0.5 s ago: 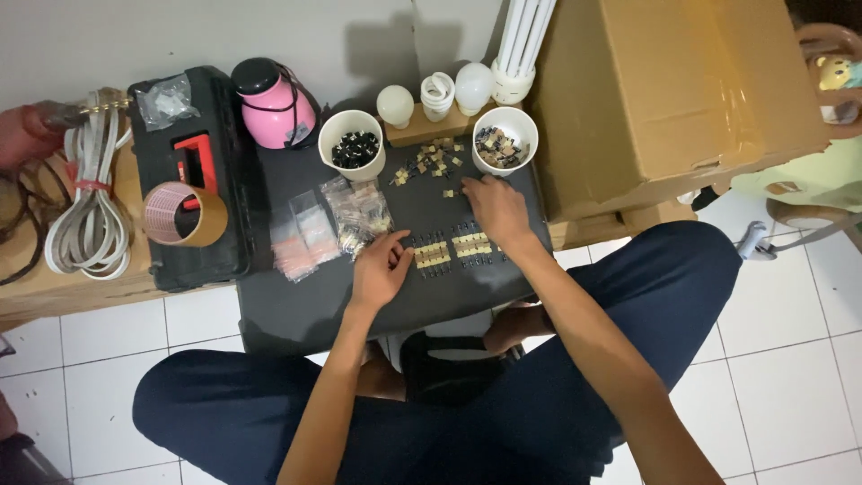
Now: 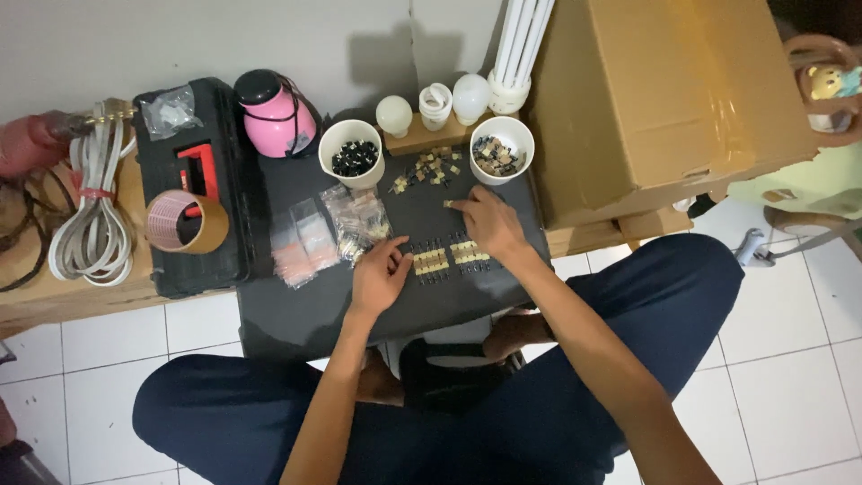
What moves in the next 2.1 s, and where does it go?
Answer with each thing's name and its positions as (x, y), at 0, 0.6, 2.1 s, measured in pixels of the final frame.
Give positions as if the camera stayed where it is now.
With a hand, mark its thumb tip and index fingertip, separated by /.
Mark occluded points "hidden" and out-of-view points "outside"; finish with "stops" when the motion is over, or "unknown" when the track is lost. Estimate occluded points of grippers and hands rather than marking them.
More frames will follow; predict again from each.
right hand: (467, 210)/(454, 209) (469, 201)/(457, 203) (462, 198)/(461, 192)

